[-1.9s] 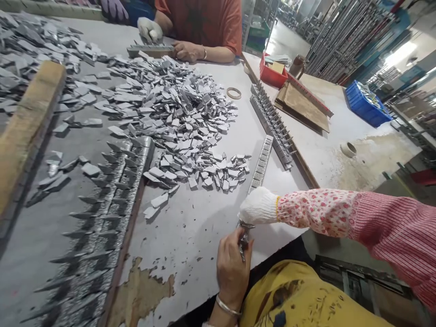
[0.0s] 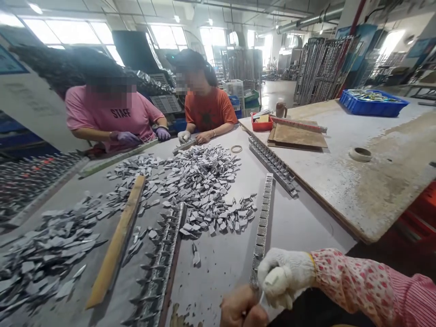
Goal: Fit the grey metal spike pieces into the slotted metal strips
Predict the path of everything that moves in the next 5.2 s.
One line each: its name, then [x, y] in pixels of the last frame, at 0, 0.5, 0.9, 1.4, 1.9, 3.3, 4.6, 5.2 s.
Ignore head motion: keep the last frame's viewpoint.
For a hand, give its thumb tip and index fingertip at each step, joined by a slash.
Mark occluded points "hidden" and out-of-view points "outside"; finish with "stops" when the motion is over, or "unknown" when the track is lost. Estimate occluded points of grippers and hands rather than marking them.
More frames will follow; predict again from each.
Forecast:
slotted metal strip: [263, 229] [263, 229] [262, 230] [258, 228] [261, 242] [266, 237] [258, 232] [258, 242]
grey metal spike piece: [262, 294] [267, 299] [259, 241] [261, 250] hidden hidden hidden hidden
grey metal spike piece: [196, 256] [196, 256] [196, 256] [196, 256] [196, 256] [275, 309] [258, 245] hidden
right hand: [265, 301]/[269, 298] [267, 297]/[275, 305] [259, 236]/[268, 239] [255, 243]/[269, 242] [249, 254]/[270, 250] [270, 297]/[282, 312] [254, 240]/[267, 239] [249, 235]/[265, 234]

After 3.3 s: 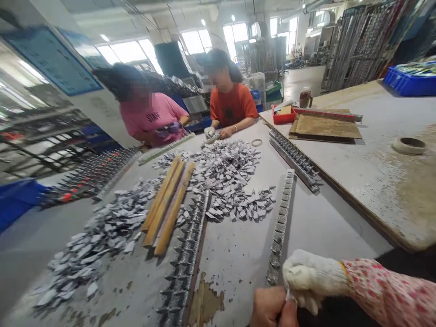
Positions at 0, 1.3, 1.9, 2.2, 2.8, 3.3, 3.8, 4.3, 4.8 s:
slotted metal strip: [281, 225] [273, 220] [273, 229] [271, 235] [271, 235] [276, 229] [276, 229] [276, 236] [278, 234]
grey metal spike piece: [288, 292] [274, 233] hidden hidden hidden hidden hidden hidden hidden
grey metal spike piece: hidden hidden [243, 213] [264, 236] [279, 262] [279, 216] [277, 227] hidden hidden
left hand: [288, 295]/outside [285, 279]/[275, 253] [249, 216]/[251, 223] [259, 239]/[258, 254] [284, 271]/[272, 291] [284, 267]/[274, 241] [285, 273]/[277, 243] [261, 218]/[261, 217] [262, 234]/[263, 245]
right hand: [282, 279]/[295, 296] [270, 228]/[283, 229] [265, 222]/[281, 223] [260, 227]/[269, 238] unknown

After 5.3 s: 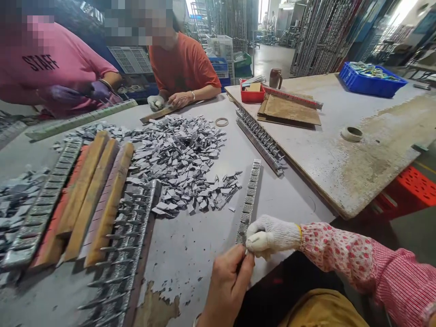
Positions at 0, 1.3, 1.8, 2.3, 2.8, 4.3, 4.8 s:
slotted metal strip: [245, 227] [240, 227] [242, 236] [243, 234] [241, 235] [244, 231] [243, 232]
grey metal spike piece: [247, 250] [239, 218] hidden hidden hidden hidden hidden
grey metal spike piece: hidden hidden hidden [215, 203] [241, 229] [245, 212] hidden
left hand: [250, 253]/[246, 275] [252, 259]/[242, 229] [243, 256]/[237, 229] [221, 207]/[223, 213] [237, 233]/[239, 239] [251, 250]/[246, 226] [222, 200]/[223, 205]
right hand: [246, 250]/[253, 253] [239, 212]/[250, 214] [236, 207]/[253, 212] [248, 196]/[255, 206] [241, 222]/[248, 235] [242, 208]/[255, 208] [239, 201]/[256, 202]

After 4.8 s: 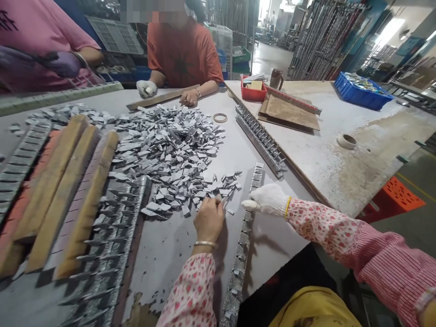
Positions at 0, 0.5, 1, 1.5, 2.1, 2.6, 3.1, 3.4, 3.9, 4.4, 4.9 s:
grey metal spike piece: hidden [256, 250] [255, 227] [250, 200] [246, 201] [251, 203] [241, 206] [249, 210] hidden hidden hidden
left hand: [223, 202]/[223, 206] [253, 248]/[246, 267] [255, 241]/[254, 238] [254, 250]/[249, 226] [254, 250]/[249, 226] [255, 256]/[249, 233] [255, 257]/[250, 233] [255, 255]/[251, 233] [258, 256]/[248, 227] [259, 250]/[250, 220] [219, 203]/[225, 196]
right hand: [242, 203]/[258, 205] [251, 233]/[258, 245] [256, 215]/[261, 226] [248, 197]/[259, 200] [244, 200]/[254, 202] [249, 201]/[258, 203] [238, 207]/[250, 204] [246, 205]/[259, 208] [253, 208]/[262, 205] [239, 187]/[247, 191] [254, 183]/[253, 185]

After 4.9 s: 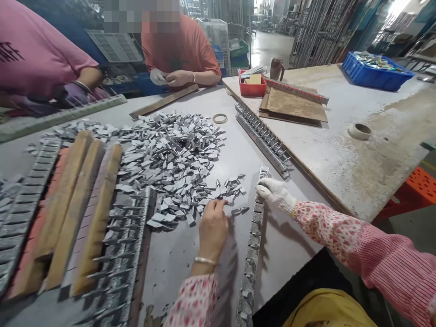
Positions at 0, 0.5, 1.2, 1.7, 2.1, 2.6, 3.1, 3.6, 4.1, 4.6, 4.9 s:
grey metal spike piece: hidden [221, 193] [257, 236] [259, 208] [255, 211] hidden hidden hidden hidden hidden hidden
grey metal spike piece: hidden hidden hidden hidden hidden hidden [223, 193] [246, 217] [256, 235] [259, 201] [257, 204]
left hand: [222, 211]/[229, 204] [226, 195]/[226, 200] [258, 245]/[256, 242] [267, 253]/[255, 227] [265, 255]/[256, 229] [232, 218]/[236, 205] [224, 197]/[225, 195] [240, 216]/[238, 223] [257, 240]/[254, 234] [267, 249]/[253, 224] [266, 252]/[257, 225]
right hand: [258, 188]/[257, 189] [263, 189]/[263, 194] [260, 230]/[264, 238] [260, 202]/[267, 207] [252, 208]/[265, 208] [250, 213]/[263, 213] [263, 197]/[272, 207] [251, 209]/[252, 214] [259, 235]/[262, 237] [260, 197]/[267, 206] [255, 200]/[264, 201]

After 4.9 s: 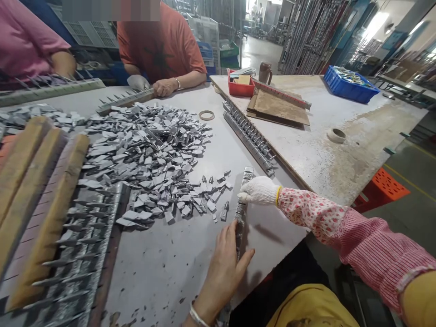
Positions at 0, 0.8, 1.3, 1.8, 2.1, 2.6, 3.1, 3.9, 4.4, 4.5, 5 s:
grey metal spike piece: hidden hidden [234, 210] [246, 228] [247, 232] [243, 190] [237, 196] hidden hidden hidden hidden
grey metal spike piece: hidden hidden hidden hidden hidden hidden hidden [230, 204] [245, 244] [244, 233] [252, 184]
left hand: [247, 246]/[240, 221] [224, 211]/[220, 204] [226, 213]/[223, 220] [245, 238]/[244, 231] [247, 237]/[244, 255] [248, 241]/[240, 219] [247, 244]/[241, 220] [229, 198]/[225, 197] [237, 234]/[238, 243] [240, 231]/[239, 235] [240, 224]/[239, 226]
right hand: [238, 196]/[248, 198] [233, 203]/[246, 204] [240, 196]/[243, 201] [245, 221]/[253, 225] [248, 225]/[249, 235] [243, 191]/[251, 192] [236, 194]/[248, 193] [233, 224]/[228, 216] [244, 224]/[246, 237] [246, 219]/[249, 232] [251, 184]/[249, 198]

